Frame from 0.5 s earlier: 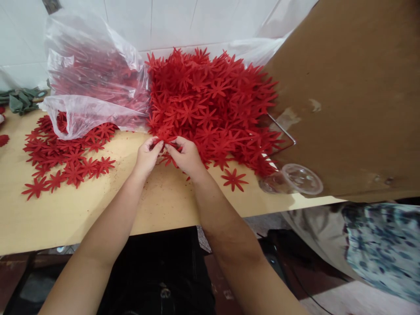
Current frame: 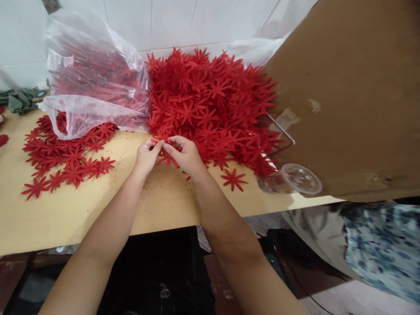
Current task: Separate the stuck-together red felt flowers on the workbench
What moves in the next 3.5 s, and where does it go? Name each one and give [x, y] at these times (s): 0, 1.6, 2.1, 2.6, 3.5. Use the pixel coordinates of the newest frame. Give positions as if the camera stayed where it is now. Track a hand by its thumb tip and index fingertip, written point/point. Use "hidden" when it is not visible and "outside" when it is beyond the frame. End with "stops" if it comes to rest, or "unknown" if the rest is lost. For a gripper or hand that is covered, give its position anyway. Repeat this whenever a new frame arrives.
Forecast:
stack of red felt flowers: [104, 165] [104, 165] [104, 169] [136, 128] [156, 147]
left hand: [165, 139]/[160, 148] [162, 152]/[169, 147] [167, 159]/[175, 155] unknown
right hand: [164, 145]/[164, 144] [204, 130]/[219, 117] [106, 175]/[103, 170] [133, 135]/[134, 136] [157, 134]/[163, 120]

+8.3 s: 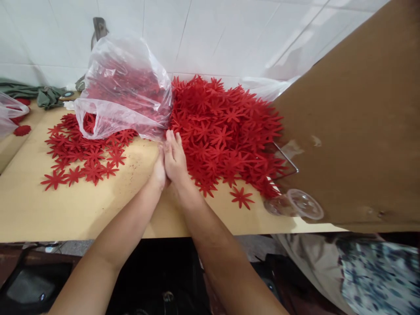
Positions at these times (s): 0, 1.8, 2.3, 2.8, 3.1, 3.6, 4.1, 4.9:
right hand: [165, 145]/[164, 132] [154, 141]/[163, 125] [292, 188]/[290, 195] unknown

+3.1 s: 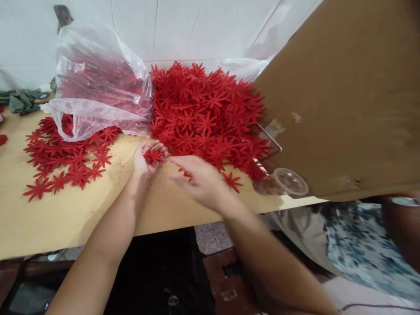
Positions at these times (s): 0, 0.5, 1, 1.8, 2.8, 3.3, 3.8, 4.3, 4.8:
stack of red felt flowers: [154, 156] [146, 152] hidden hidden [153, 138] [156, 142] [158, 145] [160, 146] [168, 139]
right hand: [175, 173]/[171, 162] [149, 161]/[147, 145] [134, 153]/[139, 136] [147, 131]/[161, 111] [160, 130]/[156, 122] [266, 170]/[276, 168] [272, 175]/[285, 181] [160, 143]/[162, 141] [173, 135]/[176, 143]

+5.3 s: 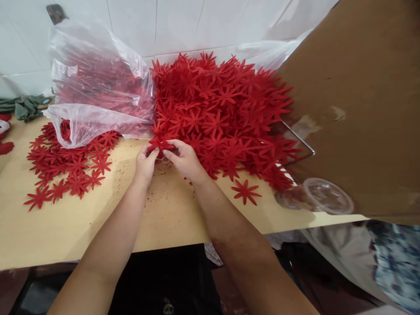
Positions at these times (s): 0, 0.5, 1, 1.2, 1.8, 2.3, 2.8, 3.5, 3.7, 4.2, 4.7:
stack of red felt flowers: [161, 145] [160, 142] [145, 146] [148, 148] [153, 160] [154, 161] [155, 161] [157, 158] [159, 158] [164, 146] [163, 146]
left hand: [161, 148]/[159, 147] [160, 146]/[158, 147] [147, 148]/[143, 148] [149, 152]/[146, 148] [158, 149]/[153, 154] [160, 146]/[161, 147] [161, 149]/[161, 150] [158, 149]/[158, 152] [163, 150]/[163, 154] [165, 148]/[164, 146] [162, 149]/[161, 149]
right hand: [162, 150]/[163, 144] [160, 151]/[165, 147] [166, 147]/[170, 145] [167, 146]/[169, 147] [168, 144]/[170, 145] [169, 142]/[171, 147] [168, 143]/[168, 150] [203, 130]/[220, 117] [170, 145]/[176, 133] [166, 147]/[167, 154] [164, 149]/[167, 151]

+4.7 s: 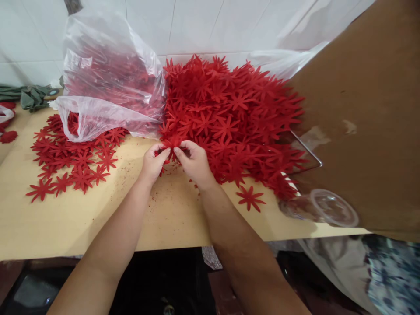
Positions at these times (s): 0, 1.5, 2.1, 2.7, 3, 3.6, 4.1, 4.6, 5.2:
stack of red felt flowers: [172, 145] [158, 147] [168, 149] [162, 150] [173, 143] [172, 163] [172, 161] [168, 154] [160, 161]
left hand: [171, 149]/[170, 149] [158, 144]/[155, 145] [173, 145]/[170, 145] [165, 145]/[161, 145] [172, 146]/[170, 147] [186, 157]/[183, 150] [181, 155]/[178, 154] [172, 149]/[170, 154] [159, 136]/[169, 147]
right hand: [173, 148]/[175, 150] [184, 141]/[188, 143] [181, 142]/[187, 155] [198, 132]/[199, 138] [175, 146]/[178, 144] [196, 141]/[197, 135] [197, 142]/[197, 134] [178, 147]/[177, 139] [208, 134]/[207, 136]

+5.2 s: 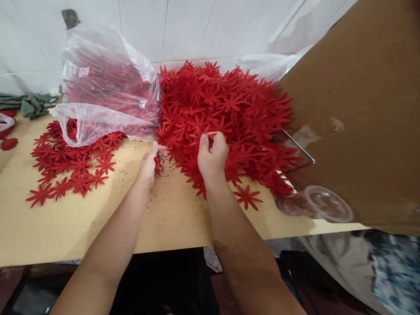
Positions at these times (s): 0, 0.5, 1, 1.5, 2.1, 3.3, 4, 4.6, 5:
stack of red felt flowers: [157, 163] [155, 156] [166, 152] [169, 151] [153, 143] [151, 145] [165, 148] [166, 148] [169, 147]
left hand: [156, 139]/[166, 150] [139, 139]/[157, 145] [162, 150]/[163, 148] [164, 147]/[164, 145] [152, 145]/[150, 145] [151, 144]/[147, 148] [164, 147]/[161, 150] [165, 148]/[164, 148] [171, 150]/[167, 156]
right hand: [202, 136]/[202, 138] [155, 162]/[159, 155] [162, 156]/[163, 152] [170, 149]/[172, 154] [165, 153]/[169, 156] [194, 136]/[195, 143] [188, 140]/[195, 128] [219, 134]/[229, 126] [174, 148]/[175, 140]

